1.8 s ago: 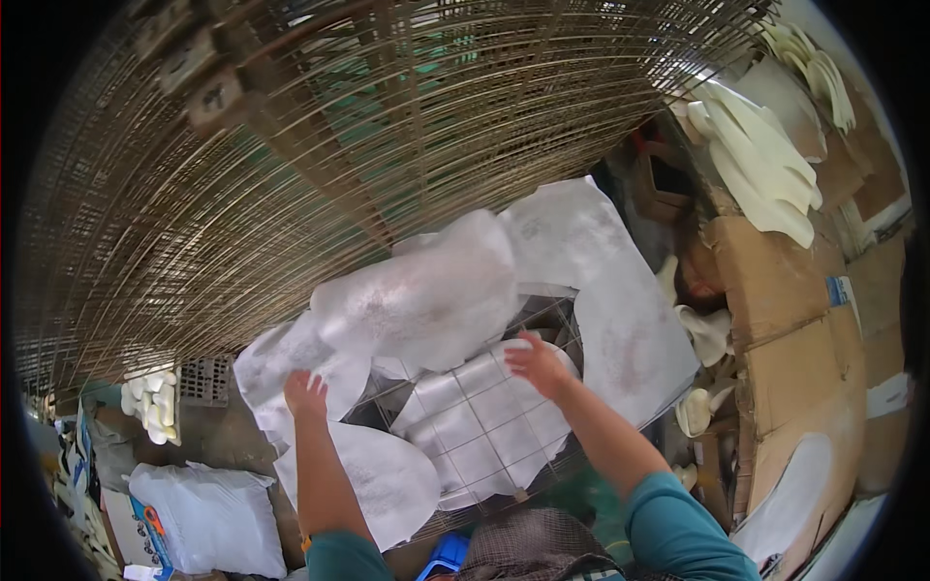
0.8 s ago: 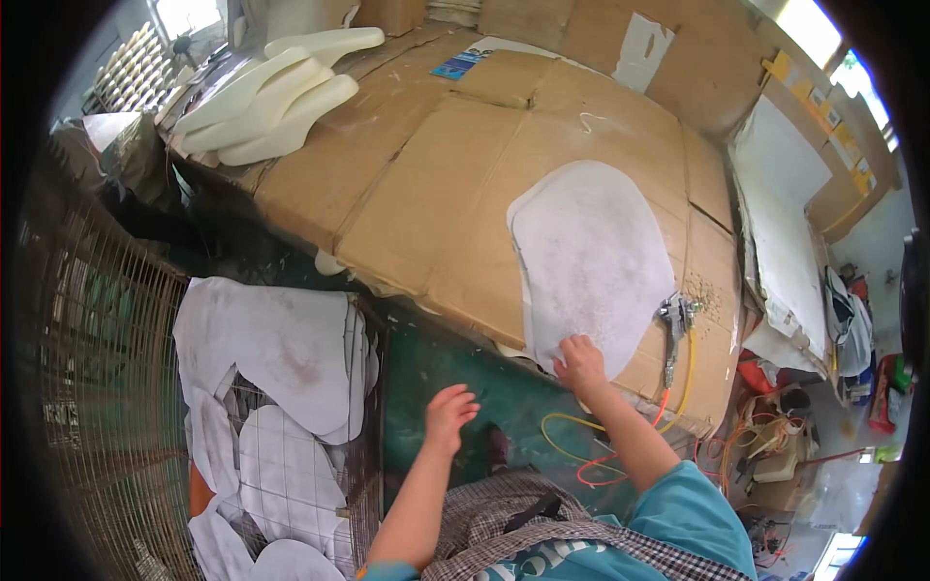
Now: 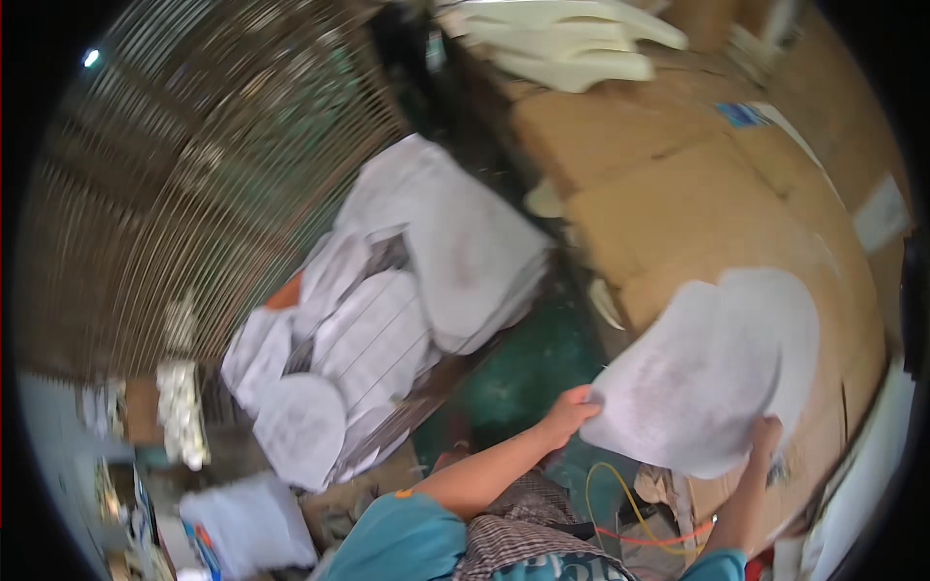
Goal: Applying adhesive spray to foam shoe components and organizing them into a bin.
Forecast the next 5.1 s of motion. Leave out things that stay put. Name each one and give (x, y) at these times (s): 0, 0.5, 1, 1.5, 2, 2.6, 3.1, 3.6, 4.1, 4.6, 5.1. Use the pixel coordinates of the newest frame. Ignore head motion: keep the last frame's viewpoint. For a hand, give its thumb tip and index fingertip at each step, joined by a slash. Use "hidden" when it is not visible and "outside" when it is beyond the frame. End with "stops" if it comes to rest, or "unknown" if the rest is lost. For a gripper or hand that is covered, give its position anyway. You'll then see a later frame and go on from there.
metal spray gun with hoses: (777, 471) (777, 471) (777, 471) (777, 471) (777, 471) (777, 471) (767, 462) (771, 497) outside outside outside
hinged wire grid shelf: hidden hidden hidden hidden hidden (195, 213) (419, 306) stops
white-backed cut panel: (683, 381) (364, 347) (348, 340) (364, 345) (373, 328) stops
left hand: (599, 410)/(608, 397) (304, 380)/(302, 364) (317, 409)/(317, 403) (343, 413)/(345, 409) (264, 393)/(265, 390) (175, 318)/(179, 311) (413, 443)/(415, 443) (504, 416)/(506, 406) (537, 407)/(540, 399) (488, 404)/(491, 402) (519, 408)/(523, 402)
right hand: (759, 418)/(761, 424) (466, 281)/(465, 278) (425, 341)/(427, 337) (437, 340)/(441, 335) (441, 344)/(445, 332) (541, 391)/(545, 380) (744, 465)/(765, 457) (746, 506)/(752, 507) outside/(730, 568) outside outside

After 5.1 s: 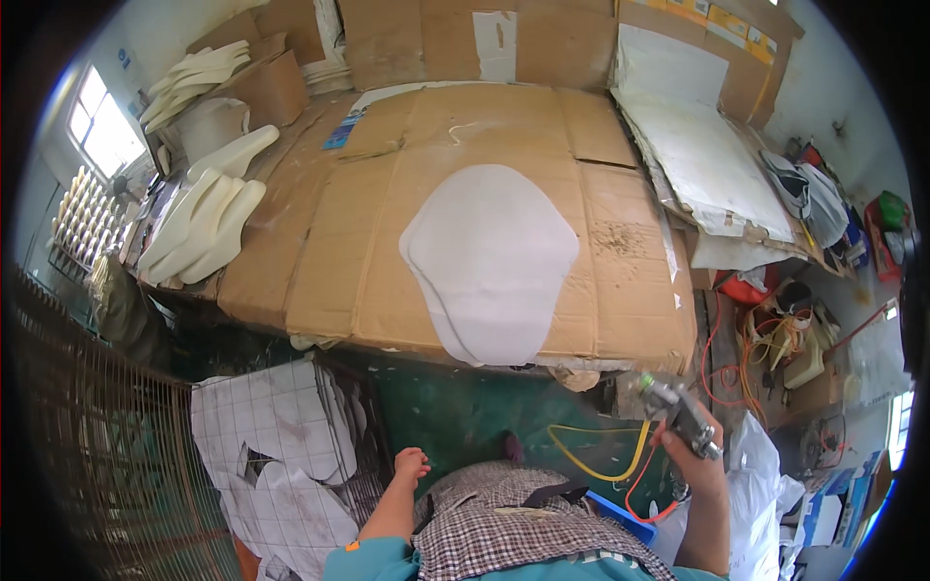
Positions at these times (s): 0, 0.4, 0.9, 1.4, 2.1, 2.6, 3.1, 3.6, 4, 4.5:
metal spray gun with hoses: (680, 413) (684, 438) (686, 411) (697, 345) (705, 373) (700, 373) (697, 354) (672, 353) (681, 349) (688, 382)
white-backed cut panel: (491, 261) (491, 261) (491, 262) (492, 261) (486, 262) (492, 262) (491, 263) (491, 263) (492, 264) (363, 332)
left hand: (421, 456)/(421, 450) (420, 447)/(419, 441) (461, 352)/(454, 343) (462, 338)/(458, 340) (448, 355)/(443, 356) (465, 342)/(459, 343) (463, 337)/(459, 340) (469, 336)/(464, 337) (488, 346)/(481, 344) (276, 337)/(279, 312)
right hand: (665, 436)/(672, 397) (669, 459)/(673, 423) (672, 433)/(677, 397) (679, 372)/(684, 347) (696, 399)/(699, 361) (688, 397)/(691, 365) (687, 381)/(687, 363) (664, 379)/(663, 352) (676, 373)/(677, 345) (682, 404)/(679, 374)

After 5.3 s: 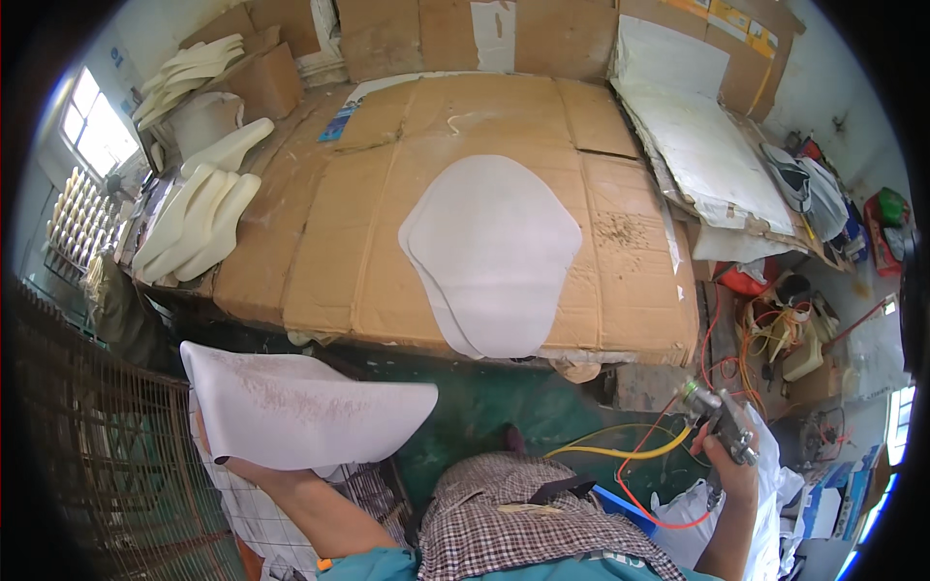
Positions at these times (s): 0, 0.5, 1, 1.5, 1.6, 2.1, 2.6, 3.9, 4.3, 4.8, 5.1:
metal spray gun with hoses: (721, 418) (702, 377) (706, 422) (699, 445) (700, 413) (688, 333) (553, 285) (553, 285) (553, 285) (539, 279) (589, 288)
white-backed cut panel: (298, 407) (309, 395) (309, 392) (310, 389) (295, 386) (296, 395) (345, 375) (220, 430) stops
white-backed cut panel: (491, 254) (491, 254) (491, 254) (491, 254) (491, 254) (491, 254) (491, 254) (491, 254) (491, 254) (488, 256) (477, 268)
right hand: (708, 438)/(715, 403) (686, 401)/(683, 393) (689, 444)/(696, 407) (685, 473)/(691, 427) (683, 440)/(688, 401) (675, 350)/(675, 322) (456, 339)/(442, 350) (299, 381)/(295, 368) (482, 332)/(486, 324) (528, 308)/(531, 287) (597, 321)/(596, 292)

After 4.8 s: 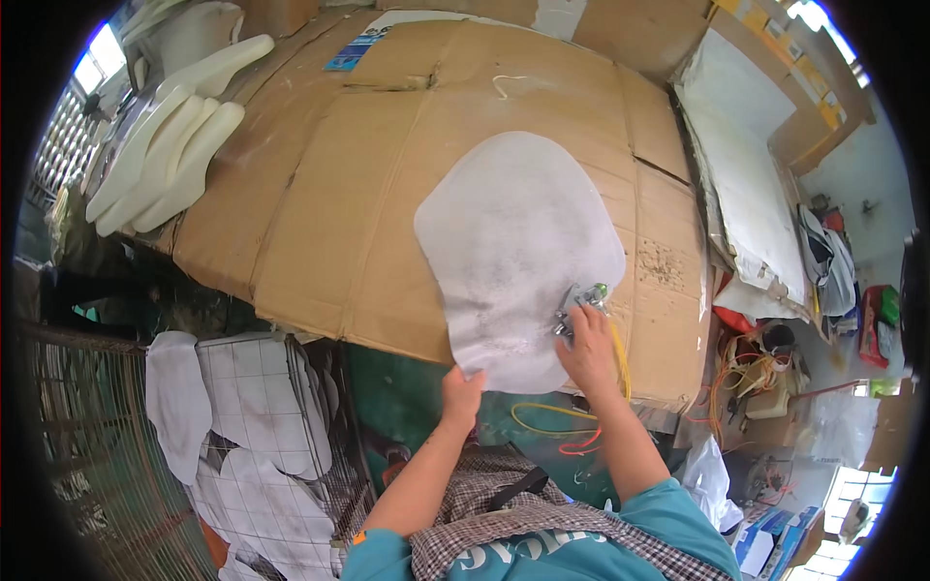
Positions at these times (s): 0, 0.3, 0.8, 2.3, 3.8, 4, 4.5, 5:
metal spray gun with hoses: (578, 309) (618, 321) (633, 324) hidden (635, 309) stops
white-backed cut panel: (519, 259) (506, 274) (480, 299) (224, 401) (261, 399) stops
left hand: (488, 375)/(482, 361) (441, 382)/(438, 367) (386, 392)/(383, 369) (277, 496)/(268, 479) (319, 481)/(317, 472) (317, 480)/(316, 472) (231, 434)/(231, 438) (216, 413)/(209, 413)
right hand: (561, 341)/(570, 320) (619, 358)/(627, 329) (641, 350)/(631, 323) (216, 287)/(215, 285) (311, 350)/(313, 352) (312, 352)/(316, 347) (377, 387)/(375, 377) (490, 368)/(494, 351)

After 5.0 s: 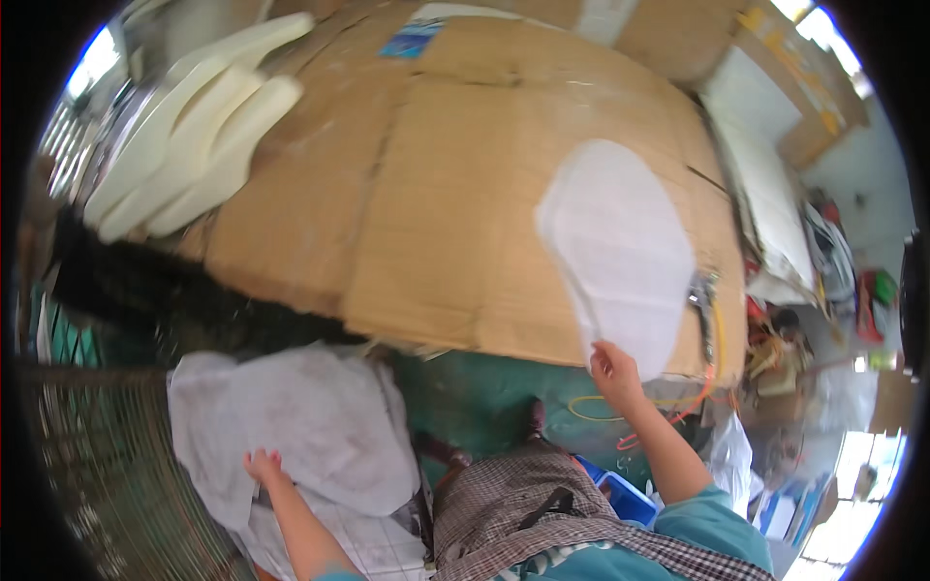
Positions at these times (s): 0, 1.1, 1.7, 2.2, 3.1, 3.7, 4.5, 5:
metal spray gun with hoses: (703, 302) (786, 414) (802, 453) (795, 480) (805, 443) (806, 441) (803, 452) (800, 468)
white-backed brown leather panel: (618, 259) (618, 259) (618, 259) (618, 259) (618, 262) (619, 263) (694, 400) (650, 524)
left hand: (258, 454)/(247, 455) (554, 390)/(552, 377) (469, 465)/(469, 459) (491, 452)/(489, 445) (575, 337)/(565, 332) (579, 333)/(571, 334) (606, 468)/(635, 398) outside/(535, 544)
right hand: (596, 364)/(597, 348) (760, 427)/(763, 395) (777, 461)/(785, 433) (772, 487)/(781, 455) (781, 456)/(784, 427) (784, 455)/(788, 424) (784, 460)/(781, 433) (779, 475)/(780, 450)

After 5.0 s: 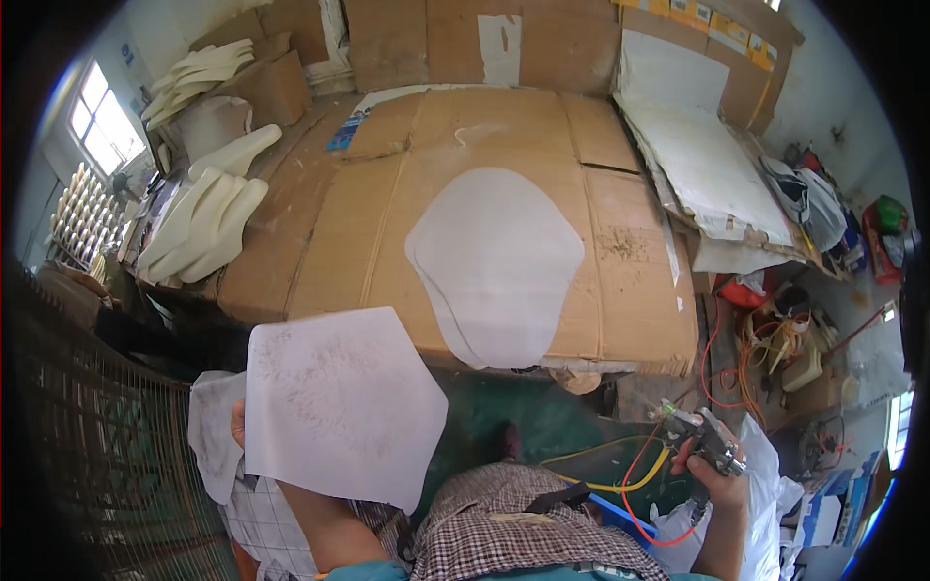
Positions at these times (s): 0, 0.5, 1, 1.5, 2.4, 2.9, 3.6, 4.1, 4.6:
metal spray gun with hoses: (705, 437) (692, 423) (705, 433) (711, 465) (713, 381) (583, 268) hidden hidden hidden
white-backed brown leather panel: (341, 404) (346, 408) (321, 408) (336, 413) (313, 420) (331, 388) (327, 514) outside outside
left hand: (241, 408)/(266, 379) (240, 413)/(264, 388) (250, 410)/(267, 388) (261, 409)/(272, 389) (261, 416)/(272, 396) (263, 418)/(255, 397) outside outside outside
right hand: (694, 455)/(697, 422) (681, 450)/(685, 411) (692, 454)/(699, 420) (695, 487)/(707, 446) (697, 407)/(701, 379) (573, 268)/(573, 245) (332, 445)/(319, 425) (251, 569)/(235, 548) (355, 579)/(348, 572)

